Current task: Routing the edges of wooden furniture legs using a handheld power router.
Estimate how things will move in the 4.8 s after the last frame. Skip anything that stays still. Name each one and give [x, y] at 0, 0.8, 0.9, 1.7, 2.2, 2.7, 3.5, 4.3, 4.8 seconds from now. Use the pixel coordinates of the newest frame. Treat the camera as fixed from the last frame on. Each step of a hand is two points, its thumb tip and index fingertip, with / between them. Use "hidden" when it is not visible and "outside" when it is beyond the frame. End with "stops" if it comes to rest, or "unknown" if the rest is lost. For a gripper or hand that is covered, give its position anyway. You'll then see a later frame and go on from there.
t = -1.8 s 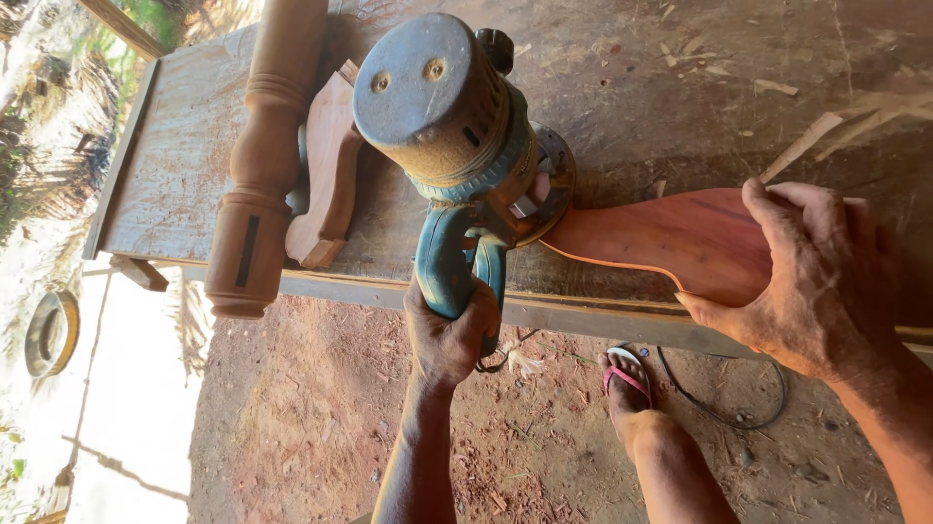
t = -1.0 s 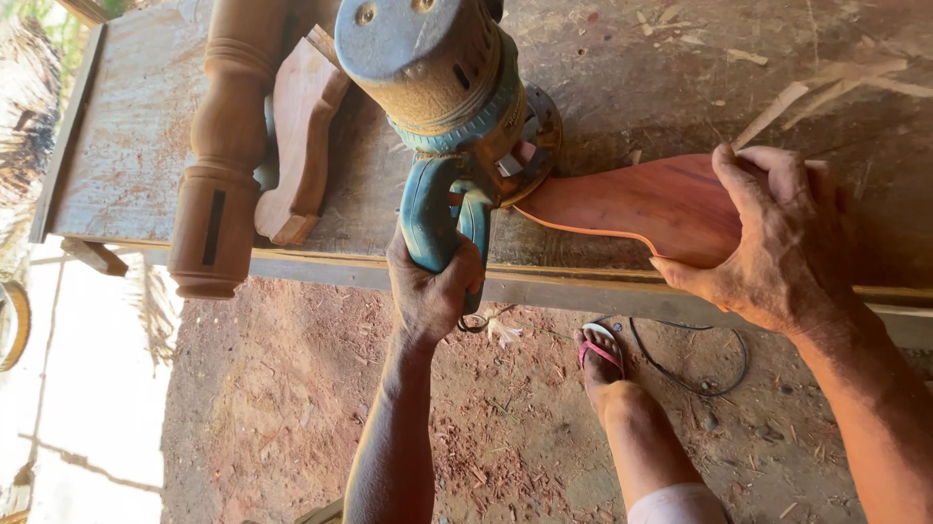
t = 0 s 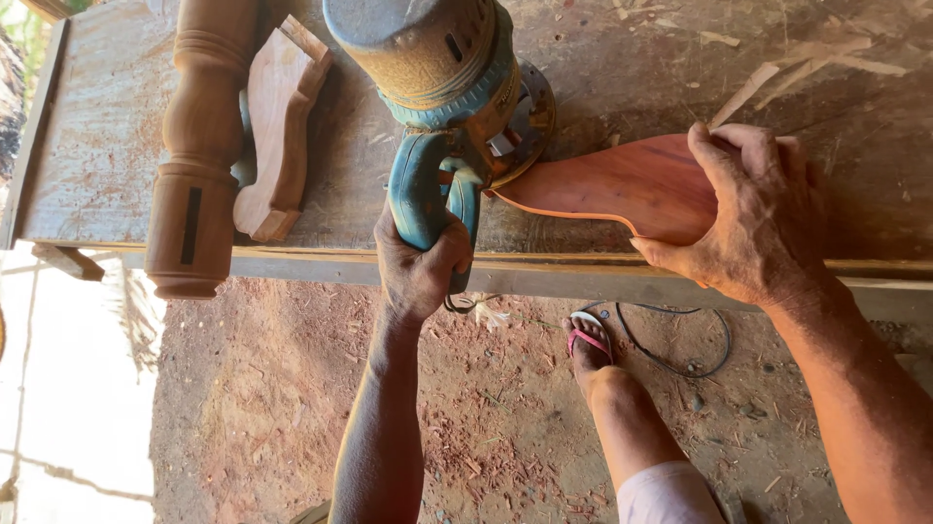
teal handheld power router: [440, 99] [448, 100] [450, 101] [457, 106] [465, 112] [479, 124] [484, 141] [478, 136] [508, 126]
reddish curved wooden furniture leg: [627, 183] [626, 175] [626, 175] [626, 168] [628, 167] [628, 167] [617, 165] [617, 153] [625, 162]
left hand: [457, 230]/[447, 176] [456, 234]/[451, 181] [456, 234]/[454, 183] [456, 242]/[452, 190] [463, 247]/[462, 195] [469, 267]/[470, 205] [478, 274]/[475, 220] [486, 275]/[480, 222] [512, 268]/[509, 215]
right hand: [646, 250]/[701, 131] [647, 236]/[697, 117] [649, 235]/[695, 117] [654, 230]/[691, 107] [656, 228]/[689, 103] [658, 226]/[686, 102] [648, 223]/[688, 95] [633, 207]/[705, 140] [665, 211]/[733, 142]

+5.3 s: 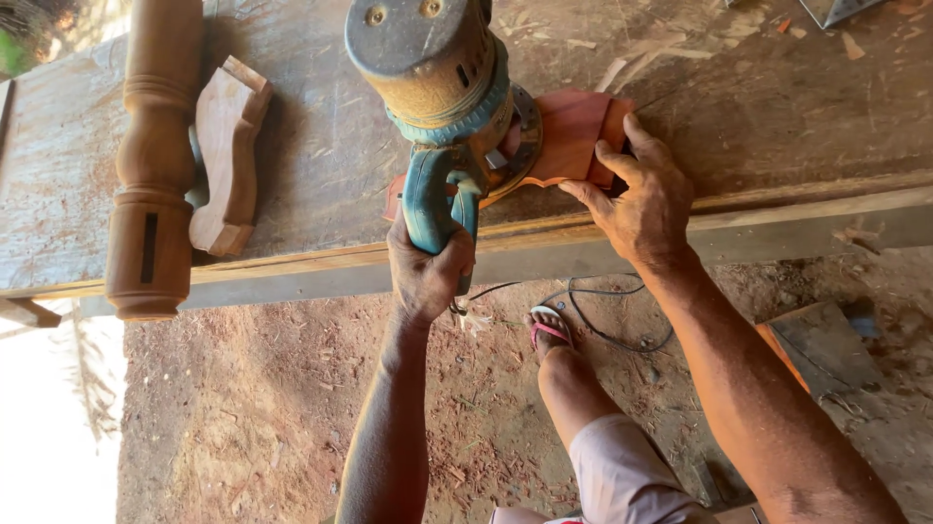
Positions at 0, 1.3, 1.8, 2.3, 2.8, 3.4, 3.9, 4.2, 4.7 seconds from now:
teal handheld power router: [443, 111] [478, 65] [486, 56] [506, 45] [530, 37] [547, 31] [550, 30] [554, 30] [559, 29]
reddish curved wooden furniture leg: [531, 166] [527, 163] [527, 162] [534, 160] [544, 158] [550, 153] stops
left hand: [461, 236]/[455, 189] [488, 191]/[479, 133] [496, 185]/[490, 128] [509, 176]/[508, 115] [526, 164]/[526, 108] [533, 161]/[535, 105] [527, 164]/[531, 107] [524, 163]/[530, 107] [533, 162]/[537, 106]
right hand: [565, 189]/[603, 148] [573, 175]/[601, 154] [571, 175]/[601, 156] [572, 175]/[604, 155] [575, 176]/[605, 158] stops

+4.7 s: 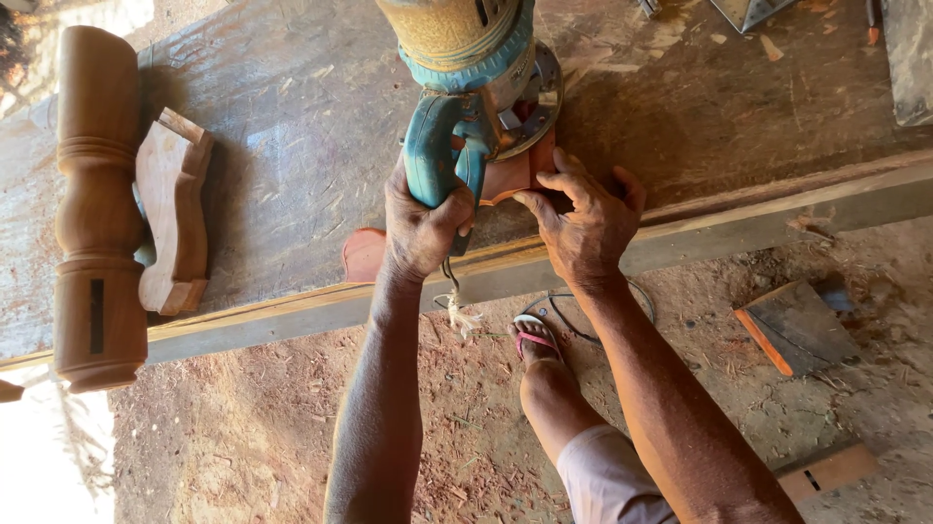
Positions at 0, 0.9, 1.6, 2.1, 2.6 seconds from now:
teal handheld power router: [465, 65] [474, 67] [487, 66] stops
reddish curved wooden furniture leg: [488, 179] [495, 179] [498, 180] [497, 181] [509, 177]
left hand: [463, 195]/[458, 140] [469, 198]/[466, 140] [471, 197]/[469, 138] [466, 195]/[468, 136] [483, 190]/[477, 136]
right hand: [521, 197]/[547, 177] [511, 196]/[569, 161] [513, 196]/[567, 167] [513, 195]/[563, 169] [517, 195]/[546, 182]

